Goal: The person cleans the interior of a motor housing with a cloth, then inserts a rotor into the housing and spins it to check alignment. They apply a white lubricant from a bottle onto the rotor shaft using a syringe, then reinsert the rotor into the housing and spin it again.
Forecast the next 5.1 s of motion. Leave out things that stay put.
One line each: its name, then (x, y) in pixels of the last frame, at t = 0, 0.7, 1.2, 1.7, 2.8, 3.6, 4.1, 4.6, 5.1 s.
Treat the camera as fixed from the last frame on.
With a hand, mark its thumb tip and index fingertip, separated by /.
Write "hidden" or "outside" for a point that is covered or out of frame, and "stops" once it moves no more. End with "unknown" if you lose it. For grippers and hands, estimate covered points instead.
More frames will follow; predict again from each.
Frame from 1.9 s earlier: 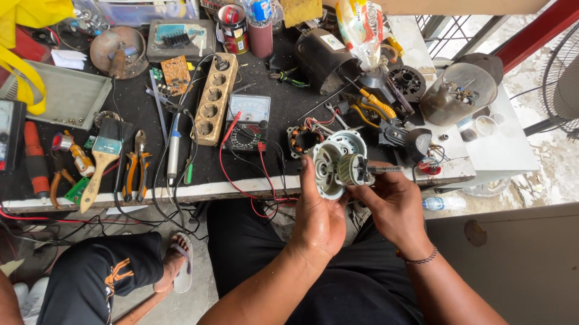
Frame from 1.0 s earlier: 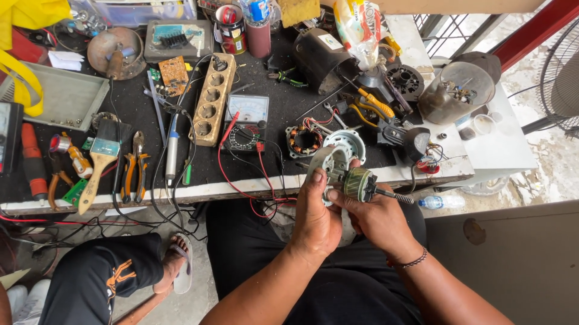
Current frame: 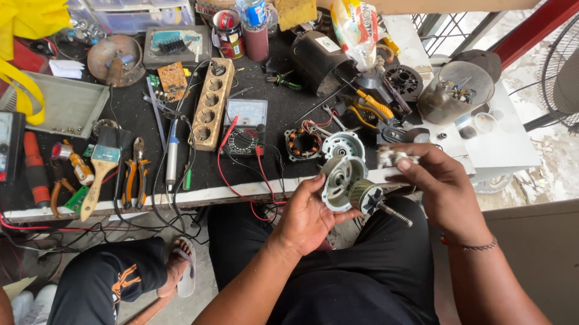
metal motor housing with rotor: (353, 189) (344, 199) (340, 208) (344, 214) (342, 211) (348, 208) (347, 195) (347, 192) (349, 185)
small dirty white cloth: (394, 159) (367, 179) (379, 176) (341, 183) (358, 187) (344, 187) hidden hidden hidden
left hand: (322, 177)/(343, 164) (306, 167)/(351, 195) (311, 173)/(341, 208) (315, 176)/(351, 225) (315, 189)/(344, 203) (322, 181)/(359, 193) (323, 159)/(344, 203) (321, 172)/(331, 192) (328, 175)/(339, 185)
right hand: (401, 164)/(392, 153) (359, 181)/(359, 168) (386, 183)/(384, 174) (353, 195)/(347, 184) (352, 196)/(355, 191) (353, 202)/(346, 184) (348, 201)/(346, 191) (335, 203)/(348, 168) (346, 209)/(331, 207)

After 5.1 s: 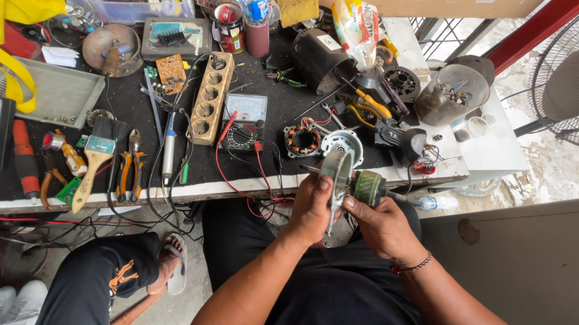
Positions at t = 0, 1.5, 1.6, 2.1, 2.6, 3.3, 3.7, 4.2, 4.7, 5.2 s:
metal motor housing with rotor: (349, 183) (319, 164) (315, 164) (314, 158) (294, 157) (339, 185) (347, 194) (344, 196) (345, 186) (329, 183)
small dirty white cloth: hidden (332, 207) (346, 184) (337, 210) (377, 158) (385, 166) stops
left hand: (329, 173)/(339, 184) (291, 163)/(314, 189) (284, 159)/(312, 169) (280, 157)/(314, 172) (261, 154)/(295, 169) (344, 202)/(324, 158) (350, 222)/(339, 151) (335, 224)/(324, 179) (341, 226)/(316, 168) (326, 210)/(344, 154)
right hand: (346, 207)/(330, 205) (343, 210)/(343, 222) (352, 187)/(355, 201) (348, 216)/(347, 225) (382, 155)/(392, 143) (351, 214)/(359, 180) (364, 191)/(346, 197) (347, 215)/(354, 187) (347, 201)/(352, 179) (327, 200)/(336, 172)

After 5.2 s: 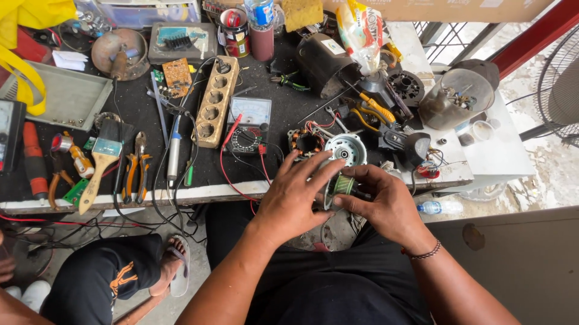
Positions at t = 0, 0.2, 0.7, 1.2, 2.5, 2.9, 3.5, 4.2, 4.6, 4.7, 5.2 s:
metal motor housing with rotor: (333, 185) (331, 185) (322, 177) (311, 177) hidden hidden (292, 184) (299, 153) (299, 83) (301, 80) (306, 91)
translucent lubricant bottle: hidden hidden hidden hidden (534, 104) (488, 101) (515, 160) (424, 179) (433, 177) (436, 180) (435, 182)
red nozzle cap: hidden hidden hidden hidden outside (523, 66) (576, 147) (457, 170) (471, 172) (476, 176) (472, 183)
left hand: (329, 212)/(348, 157) (330, 217)/(333, 155) (330, 208)/(314, 149) (319, 199)/(306, 154) unknown
right hand: (331, 202)/(340, 174) (339, 203)/(345, 174) (348, 180)/(353, 144) (496, 138)/(508, 130) unknown

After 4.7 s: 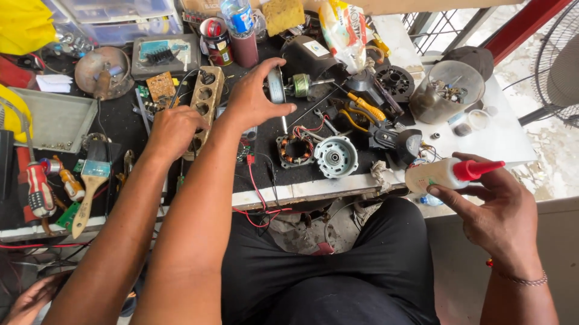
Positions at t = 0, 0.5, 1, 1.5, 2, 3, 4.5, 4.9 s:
metal motor housing with rotor: (286, 86) (294, 95) (295, 101) stops
translucent lubricant bottle: (433, 176) (433, 177) (423, 176) (374, 177) (345, 198) (343, 198) (341, 199) (338, 198)
red nozzle cap: (473, 170) (470, 177) (459, 174) (401, 168) (369, 178) (361, 187) stops
left hand: (293, 108)/(284, 62) (285, 114)/(303, 77) (288, 118)/(296, 86) (359, 197)/(356, 146) (355, 210)/(342, 178) (349, 214)/(342, 182) stops
right hand: (434, 186)/(454, 168) (433, 194)/(455, 168) (421, 193)/(442, 160) (375, 193)/(388, 162) (362, 189)/(370, 167) (353, 205)/(354, 176) (347, 203)/(353, 168) (347, 203)/(348, 170)

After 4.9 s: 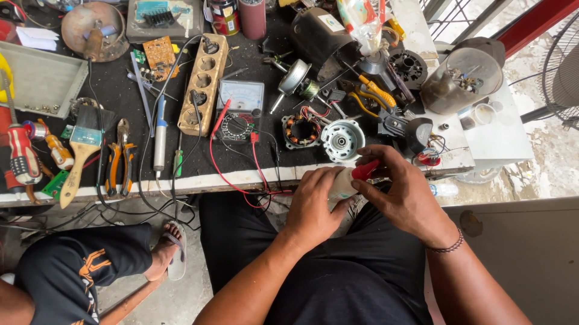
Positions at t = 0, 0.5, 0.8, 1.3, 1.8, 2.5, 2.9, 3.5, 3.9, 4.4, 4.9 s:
translucent lubricant bottle: (343, 183) (341, 182) (342, 180) (309, 165) (277, 149) (264, 149) stops
red nozzle cap: (365, 171) (363, 169) (367, 167) (382, 146) (376, 145) (383, 143) (386, 141) (375, 143) stops
purple translucent tester screwdriver: (400, 84) (400, 84) (400, 84) (400, 84) (400, 84) (400, 84) (400, 84) (400, 84) (400, 84) (399, 81) (428, 68)
left hand: (350, 200)/(345, 167) (349, 200)/(342, 166) (347, 198)/(339, 165) (319, 177)/(305, 145) (288, 167)/(267, 134) (270, 164)/(259, 135) (267, 166)/(250, 140) (274, 157)/(234, 132) (252, 152)/(212, 124) (277, 102)/(262, 76) (297, 93)/(293, 56)
right hand: (354, 188)/(359, 155) (349, 183)/(356, 146) (356, 181)/(360, 143) (378, 157)/(384, 133) (372, 153)/(378, 133) (380, 155)/(391, 134) (381, 152)/(392, 131) (378, 145)/(392, 130) (412, 98)/(418, 89) (402, 90)/(408, 82) (431, 92)/(437, 76)

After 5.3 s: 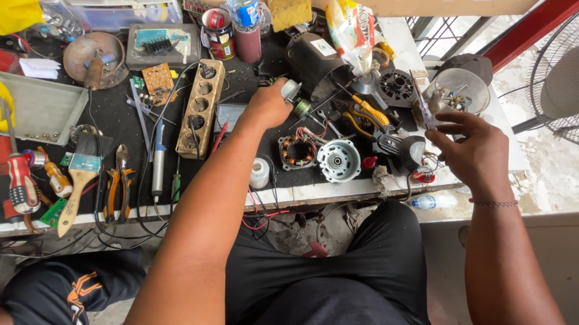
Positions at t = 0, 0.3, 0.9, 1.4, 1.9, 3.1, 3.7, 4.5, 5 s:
metal motor housing with rotor: (294, 97) (293, 92) (189, 99) (223, 235) (265, 233) (274, 232) (274, 230) (274, 225) (275, 224)
translucent lubricant bottle: (259, 172) (259, 172) (259, 172) (259, 172) (259, 172) (266, 187) (263, 184) (253, 176) (253, 176)
purple translucent tester screwdriver: (424, 108) (423, 110) (399, 143) (262, 178) (280, 162) (262, 197) (260, 186) (272, 157) (302, 148)
left hand: (289, 102)/(285, 80) (285, 95)/(284, 78) (169, 110)/(176, 89) (205, 237)/(201, 204) (251, 230)/(256, 182) (265, 234)/(278, 197) (269, 233)/(279, 195) (268, 227)/(274, 183) (267, 228)/(269, 186)
right hand: (429, 132)/(437, 118) (427, 134)/(435, 119) (417, 130)/(412, 124) (256, 189)/(255, 156) (283, 173)/(277, 151) (286, 200)/(287, 181) (267, 188)/(261, 176) (285, 153)/(290, 137) (330, 135)/(331, 126)

